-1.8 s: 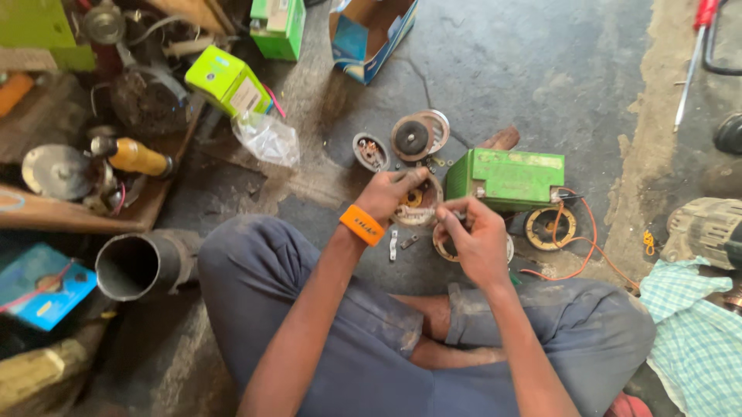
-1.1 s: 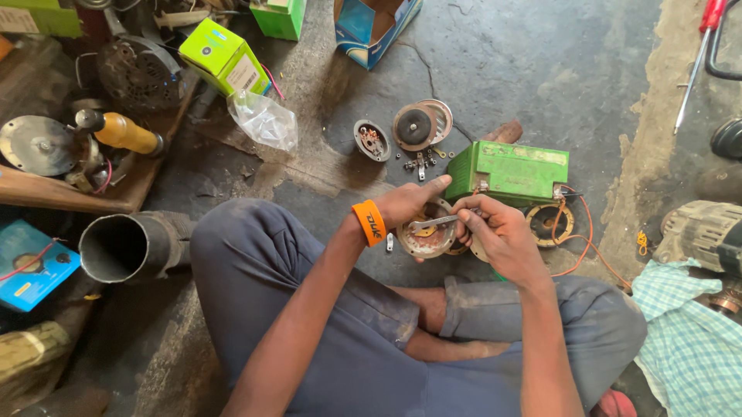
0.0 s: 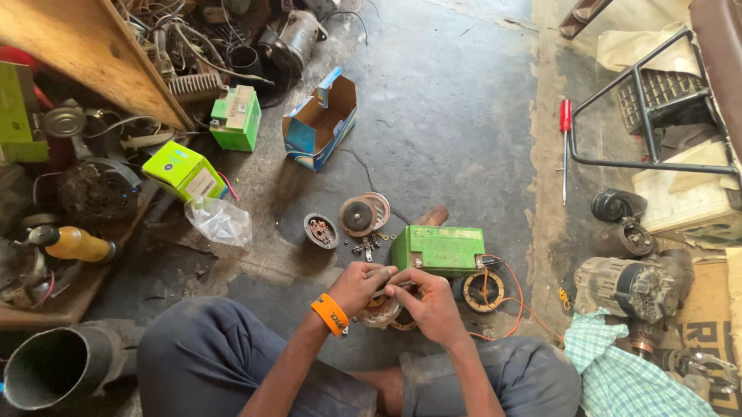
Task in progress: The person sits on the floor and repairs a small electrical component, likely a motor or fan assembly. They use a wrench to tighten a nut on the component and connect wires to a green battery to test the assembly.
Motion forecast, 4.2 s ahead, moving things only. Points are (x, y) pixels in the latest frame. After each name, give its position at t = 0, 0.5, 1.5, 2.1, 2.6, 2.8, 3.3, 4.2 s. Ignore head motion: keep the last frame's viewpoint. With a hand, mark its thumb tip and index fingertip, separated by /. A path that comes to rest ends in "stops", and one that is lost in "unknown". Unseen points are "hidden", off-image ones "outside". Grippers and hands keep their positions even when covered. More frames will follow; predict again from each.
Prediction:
round metal housing with yellow coil: (378, 308) (379, 300) (359, 241) (366, 232) (379, 231) (391, 238) stops
small steel wrench: (384, 291) (383, 289) (376, 349) (356, 340) stops
left hand: (390, 270)/(397, 282) (392, 263)/(397, 276) (337, 230)/(358, 224) (356, 232)/(355, 216) (371, 241)/(363, 214) (380, 246)/(374, 219) (380, 238)/(373, 231) (381, 240)/(367, 231)
right hand: (389, 291)/(389, 287) (392, 290)/(394, 287) (367, 336)/(383, 336) (355, 337)/(355, 333) (396, 271)/(394, 270) (393, 273)/(400, 267) (408, 258)/(401, 262) (406, 264)/(405, 258)

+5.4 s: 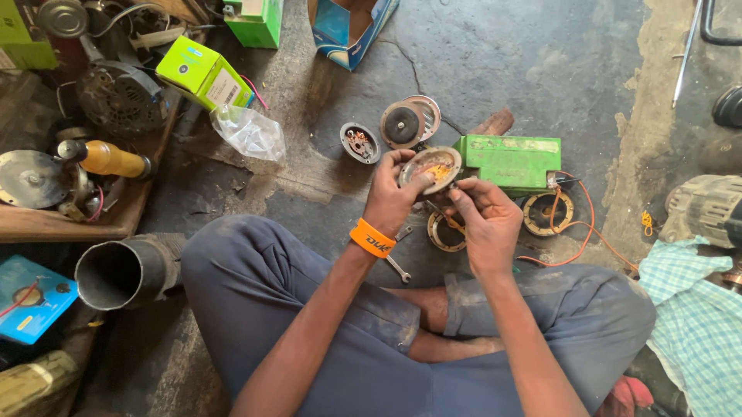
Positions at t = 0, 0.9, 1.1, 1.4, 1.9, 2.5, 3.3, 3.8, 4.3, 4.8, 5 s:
round metal housing with yellow coil: (430, 171) (426, 172) (417, 181) (417, 176) (426, 179) (438, 199) (430, 210) (427, 197) (442, 196) (446, 175) (442, 170)
left hand: (431, 174)/(416, 153) (428, 182)/(420, 147) (417, 166)/(432, 159) (405, 163)/(436, 160) (423, 166)/(429, 166) (426, 173)/(440, 197) (428, 175)/(446, 201) (437, 209)/(436, 192) (428, 197)/(462, 149) (435, 194)/(416, 133) (427, 200)/(430, 153)
right hand: (458, 192)/(459, 181) (462, 198)/(452, 187) (451, 210)/(438, 196) (449, 209)/(439, 201) (448, 206)/(445, 195) (463, 198)/(466, 187) (456, 199)/(456, 195) (452, 202)/(456, 198) (473, 194)/(457, 186) (473, 193)/(463, 183) (470, 193)/(465, 178)

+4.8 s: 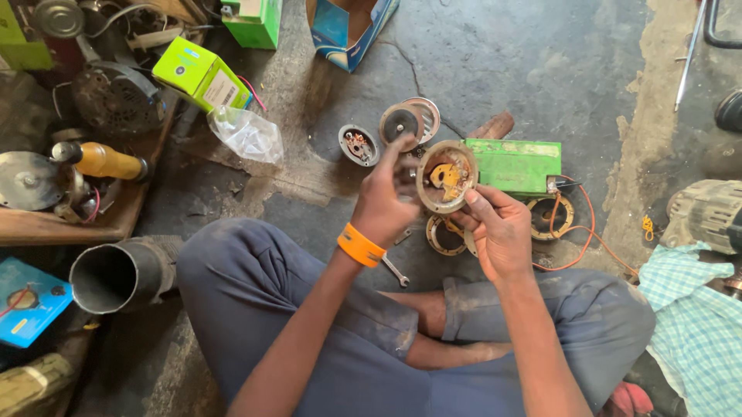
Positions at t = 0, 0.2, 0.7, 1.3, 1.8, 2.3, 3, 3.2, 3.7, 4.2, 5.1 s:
round metal housing with yellow coil: (448, 176) (443, 171) (434, 175) (378, 179) (364, 221) stops
green battery with orange wires: (512, 168) (512, 168) (512, 168) (512, 168) (512, 168) (512, 168) (512, 168) (512, 168) (512, 168) (512, 168) (522, 180)
brown sandpaper strip: (495, 126) (495, 126) (495, 126) (495, 126) (495, 126) (495, 126) (495, 126) (495, 126) (505, 135) (522, 110) (510, 205)
small metal contact strip: (402, 236) (402, 236) (402, 236) (402, 236) (395, 245) (478, 235) (606, 220) (605, 219) (601, 217) (610, 218) (608, 174)
left hand: (436, 196)/(417, 134) (428, 201)/(431, 154) (435, 197)/(431, 153) (365, 186)/(370, 159) (358, 209)/(355, 201) (412, 193)/(401, 185) (491, 99)/(491, 95) (503, 131)/(492, 128) (492, 145)/(492, 131) (488, 101)/(493, 100) (484, 210)/(519, 181)
right hand: (475, 195)/(465, 185) (471, 194)/(466, 179) (459, 201)/(458, 190) (441, 219)/(431, 218) (396, 248)/(395, 241) (502, 241)/(502, 221) (625, 215)/(609, 219) (623, 215)/(605, 218) (617, 215)/(602, 216) (623, 215)/(611, 217) (627, 182)/(606, 164)

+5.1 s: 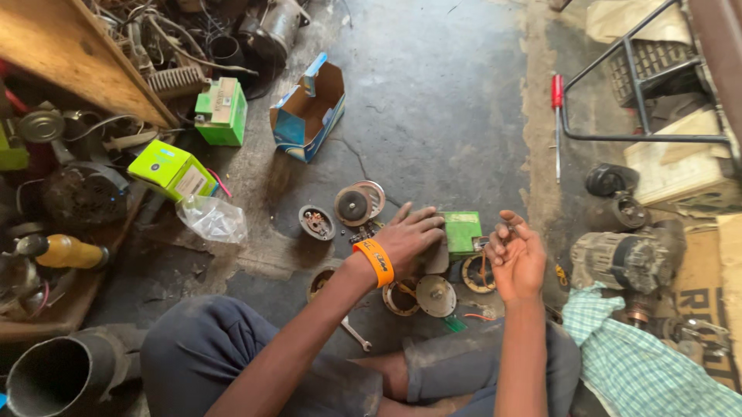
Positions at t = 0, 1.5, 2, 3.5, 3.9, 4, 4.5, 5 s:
green battery with orange wires: (446, 234) (436, 223) (430, 229) stops
brown sandpaper strip: (437, 253) (433, 232) stops
small metal contact strip: (506, 224) (462, 253) (436, 257) (439, 249) (433, 254) (442, 244) (458, 242) (447, 245)
left hand: (420, 262)/(443, 234) (434, 253)/(436, 225) (431, 264)/(441, 230) stops
right hand: (520, 229)/(504, 217) (470, 256)/(467, 251) (440, 254)/(439, 268) (445, 249)/(442, 265) (440, 251)/(437, 267) (445, 248)/(440, 262) (464, 242)/(455, 240) (451, 251)/(453, 237)

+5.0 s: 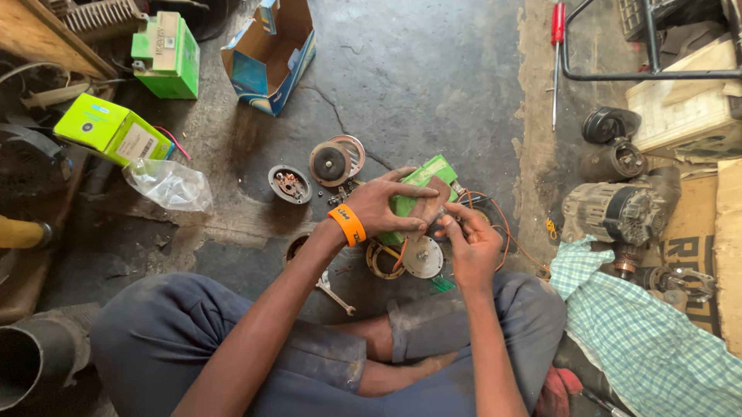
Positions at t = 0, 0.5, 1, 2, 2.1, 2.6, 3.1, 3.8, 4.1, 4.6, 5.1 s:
small metal contact strip: (442, 214) (438, 216) (429, 228) (450, 200) (444, 213) (444, 217) (440, 212) (434, 218) (429, 217) (432, 219) (429, 230)
right hand: (446, 219)/(447, 204) (442, 215)/(440, 217) (432, 224)/(431, 241) (453, 205)/(447, 221) (445, 210)/(440, 232) (445, 221)/(441, 217) (448, 223)/(449, 204) (438, 213)/(435, 230) (433, 215)/(431, 233) (436, 217)/(436, 238) (439, 218)/(436, 232)

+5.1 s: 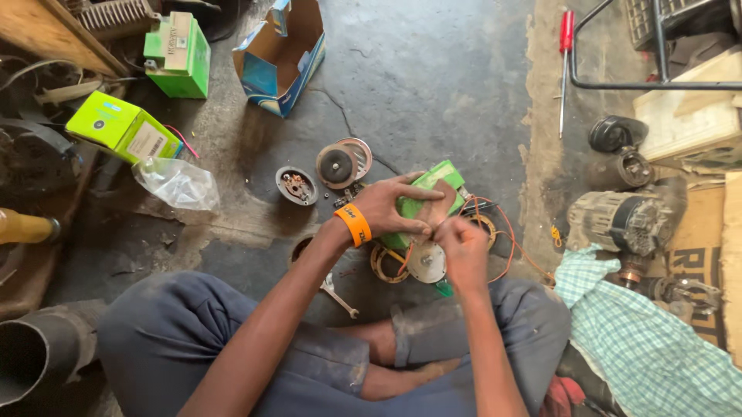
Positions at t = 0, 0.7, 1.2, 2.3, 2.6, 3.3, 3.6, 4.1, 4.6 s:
small metal contact strip: (434, 234) (439, 222) (453, 217) (435, 234) (443, 218) (431, 237) (446, 221) stops
right hand: (443, 223)/(440, 236) (447, 218)/(440, 233) (456, 227)/(452, 218) (439, 226)/(445, 227) (442, 218)/(447, 226) (438, 229)/(441, 229) (448, 224)/(449, 233) (450, 219)/(454, 231) (451, 220)/(454, 219)

